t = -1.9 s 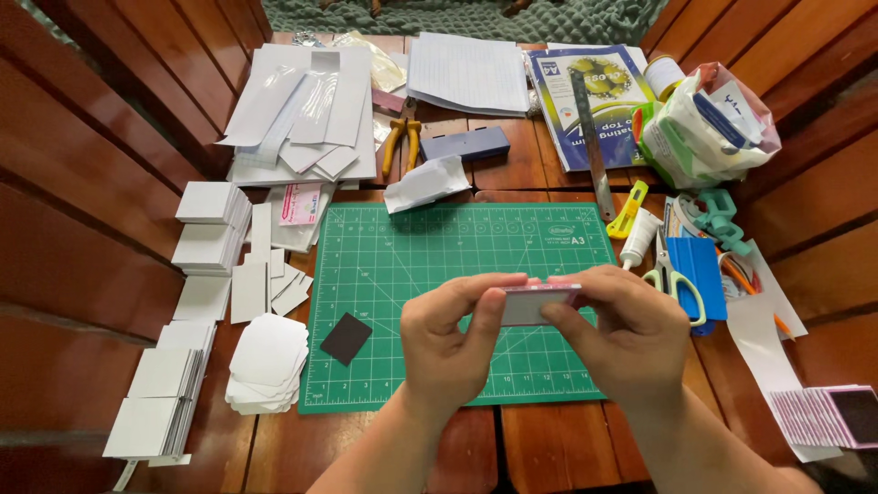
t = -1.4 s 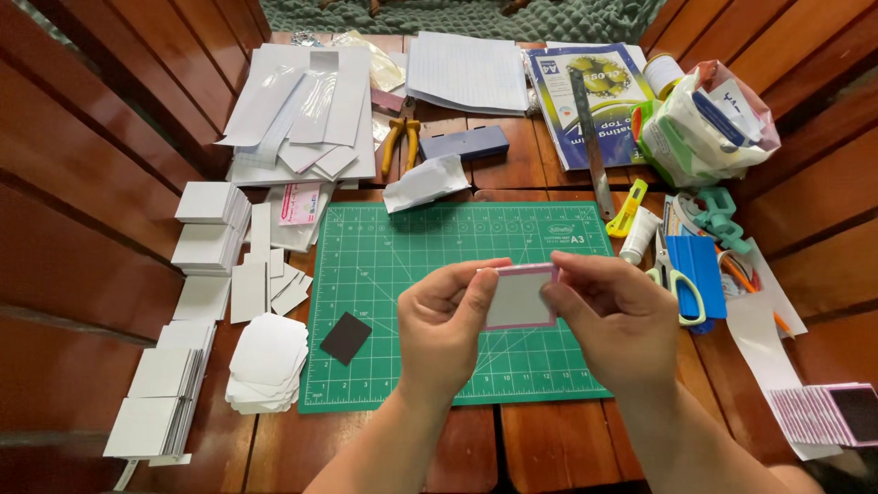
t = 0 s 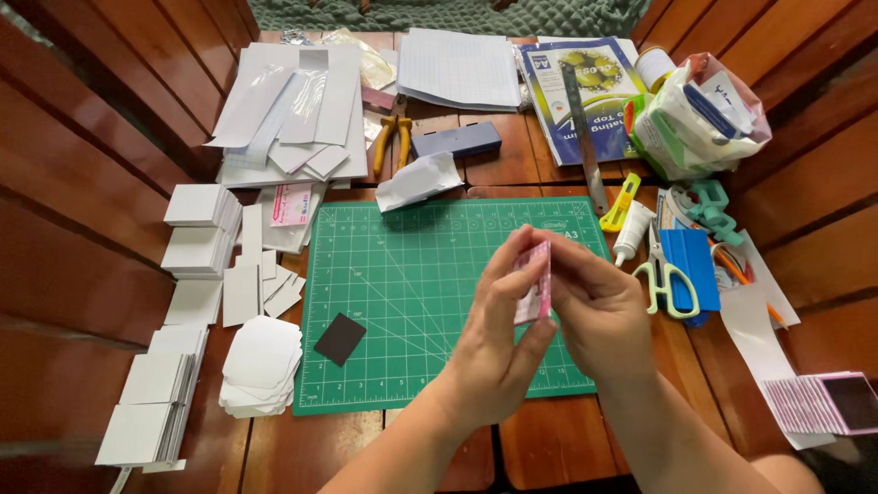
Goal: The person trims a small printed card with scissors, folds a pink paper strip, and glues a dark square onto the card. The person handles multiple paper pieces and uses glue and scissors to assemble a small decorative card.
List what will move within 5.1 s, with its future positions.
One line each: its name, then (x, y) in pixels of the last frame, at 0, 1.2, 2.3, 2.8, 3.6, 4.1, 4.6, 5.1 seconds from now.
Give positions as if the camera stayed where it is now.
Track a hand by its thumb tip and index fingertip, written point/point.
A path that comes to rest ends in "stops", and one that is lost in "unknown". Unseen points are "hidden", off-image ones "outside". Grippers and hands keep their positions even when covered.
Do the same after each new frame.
small pink-bordered photo card: (535, 283) (526, 276) (513, 284) (512, 286) (513, 301) (510, 308) stops
scissors with pale green handles: (663, 274) (684, 254) (592, 301) (593, 299) (620, 306) stops
left hand: (549, 320)/(545, 257) (541, 317)/(522, 237) (527, 316)/(517, 241) (523, 319)/(519, 243) (506, 337)/(534, 259) (504, 343)/(534, 267) stops
right hand: (542, 277)/(539, 239) (665, 265)/(690, 215) (591, 329)/(596, 273) (599, 329)/(600, 277) (627, 330)/(619, 279) (638, 329)/(621, 283) stops

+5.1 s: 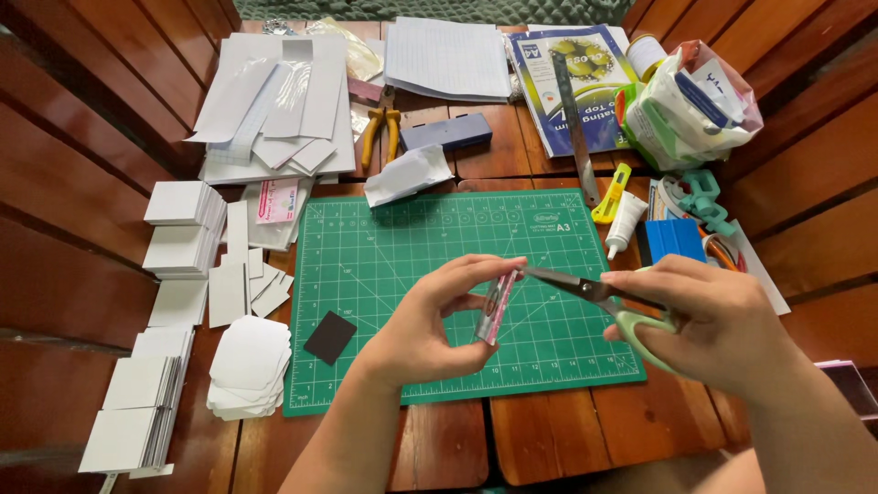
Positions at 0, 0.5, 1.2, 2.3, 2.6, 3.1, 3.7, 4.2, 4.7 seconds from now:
small pink-bordered photo card: (497, 306) (487, 303) (485, 292) (485, 296) (490, 301) (463, 261) (475, 266) stops
scissors with pale green handles: (610, 301) (653, 258) (664, 285) stops
left hand: (489, 342)/(525, 263) (493, 350)/(507, 258) (450, 286)/(507, 265) (455, 285)/(491, 271) (460, 292)/(497, 271) (422, 259)/(449, 209) (443, 269)/(465, 221) stops
right hand: (633, 320)/(608, 281) (657, 271)/(662, 250) (566, 250)/(547, 228) (527, 261)/(525, 273) (518, 264)/(524, 273) (517, 275)/(501, 291) (510, 277)/(510, 288) (501, 282)/(510, 290) (504, 283)/(515, 293)

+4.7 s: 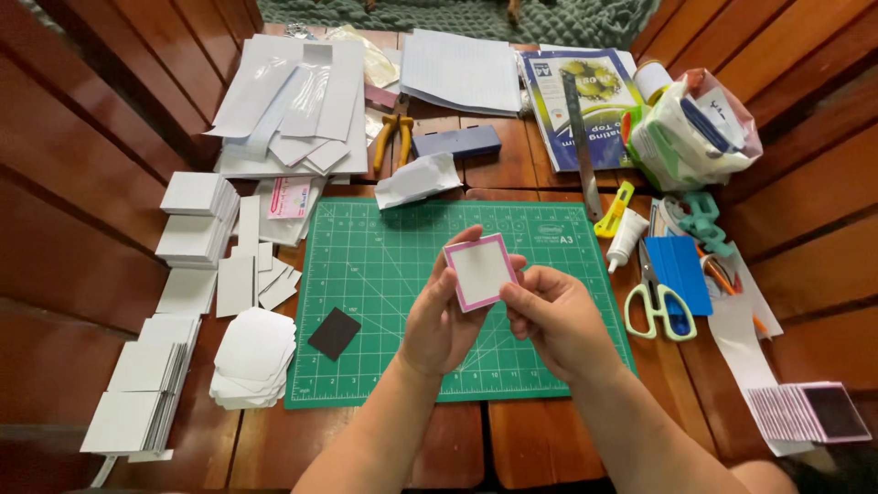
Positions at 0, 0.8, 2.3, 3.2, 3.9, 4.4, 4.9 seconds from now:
small pink-bordered photo card: (480, 272) (473, 269) (498, 266) (502, 249) (500, 246) (493, 269) (492, 276)
left hand: (445, 272)/(474, 228) (457, 252)/(456, 235) (477, 249)/(483, 243) (446, 231)/(472, 219) (480, 255)/(481, 232) (458, 247)/(468, 230) (455, 237)/(472, 239)
right hand: (506, 286)/(516, 296) (472, 311)/(498, 269) (503, 312)/(546, 228) (497, 279)/(529, 217) (495, 280)/(532, 208) (491, 307)/(523, 225) (494, 314)/(520, 232)

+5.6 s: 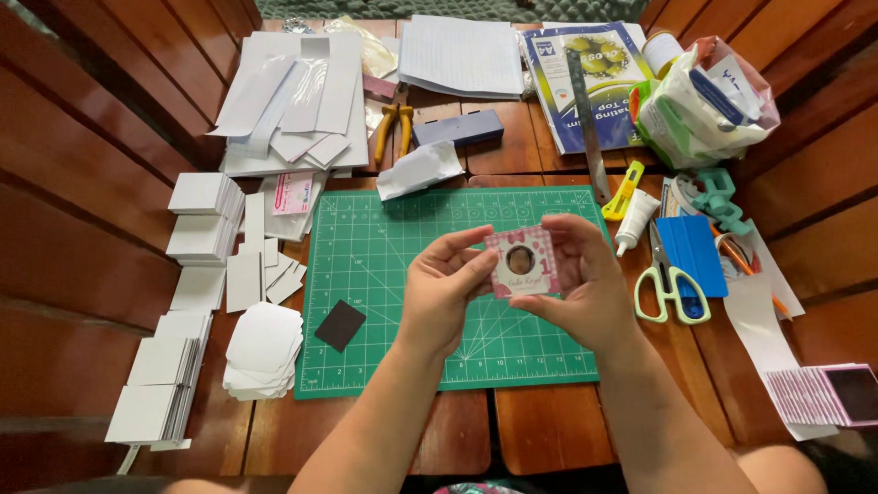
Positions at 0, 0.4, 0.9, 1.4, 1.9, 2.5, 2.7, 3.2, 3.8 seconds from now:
small pink-bordered photo card: (521, 262) (561, 249) (553, 258) (525, 273) (515, 264) (491, 292) (479, 305) (501, 261) (483, 260)
left hand: (497, 252)/(491, 228) (513, 279)/(512, 259) (526, 287)/(518, 268) (476, 246)/(489, 258) (524, 286)/(491, 242) (496, 278)/(480, 247) (486, 280)/(455, 245) (211, 351)/(184, 340) (175, 365)/(160, 378)
right hand: (513, 303)/(549, 217) (552, 292)/(591, 209) (548, 300)/(577, 219) (509, 322)/(560, 231) (490, 300)/(530, 216) (477, 322)/(493, 251) (477, 341)/(478, 276) (512, 290)/(496, 242) (501, 308)/(495, 266)

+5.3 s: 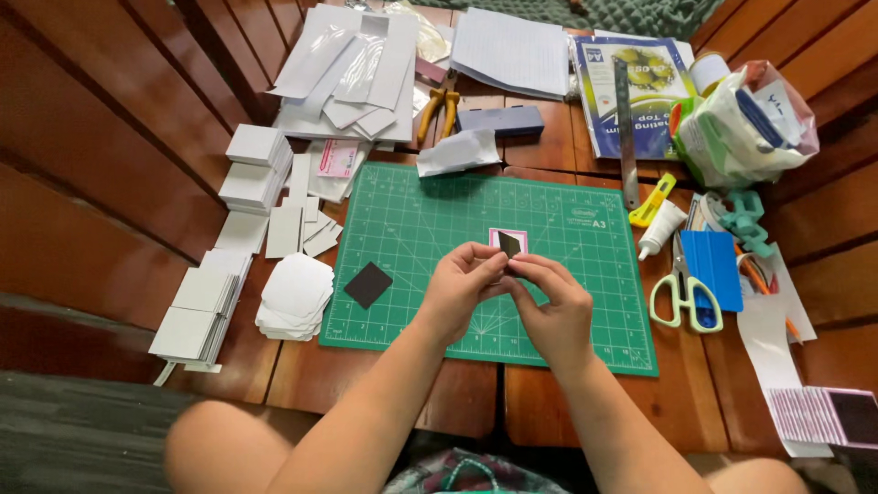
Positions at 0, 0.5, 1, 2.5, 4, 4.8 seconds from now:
dark magnet square with white backing: (509, 246) (515, 271) (502, 268) (512, 268) (508, 264) (501, 263)
left hand: (502, 257)/(499, 254) (502, 265)/(507, 255) (490, 261)/(492, 256) (511, 276)/(510, 249) (513, 270)/(502, 243) (506, 267)/(494, 241)
right hand: (507, 276)/(510, 264) (535, 266)/(538, 258) (500, 290)/(506, 264) (514, 295)/(518, 288) (519, 292)/(520, 291) (512, 288)/(514, 286)

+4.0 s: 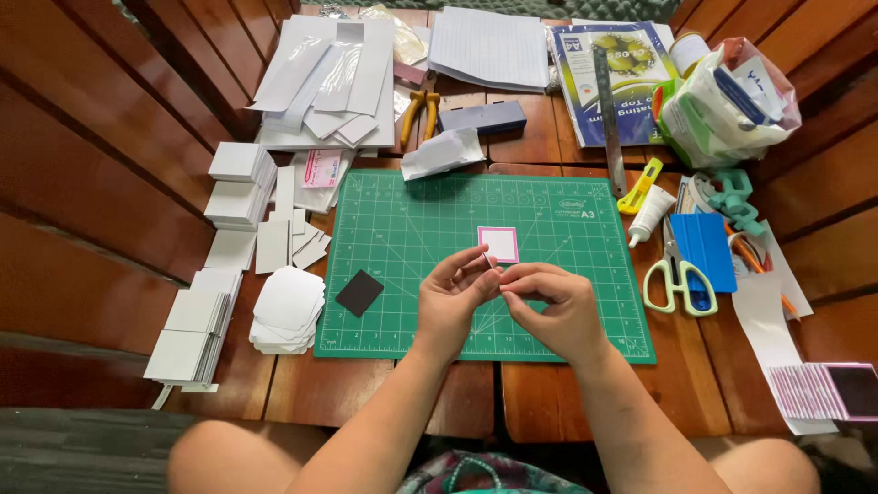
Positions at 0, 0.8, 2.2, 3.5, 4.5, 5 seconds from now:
dark magnet square with white backing: (491, 266) (484, 266) (470, 264) (497, 286) stops
white glue tube: (650, 214) (650, 214) (650, 214) (664, 224) (556, 271) (549, 262)
left hand: (497, 272)/(485, 245) (489, 269)/(476, 244) (452, 258)/(463, 242) (489, 287)/(490, 265) (502, 284)/(491, 288) (497, 275)/(492, 267)
right hand: (503, 293)/(503, 292) (496, 290)/(498, 288) (447, 153)/(454, 152) (663, 198)/(678, 189) (535, 264)/(532, 263) (530, 259)/(529, 250)

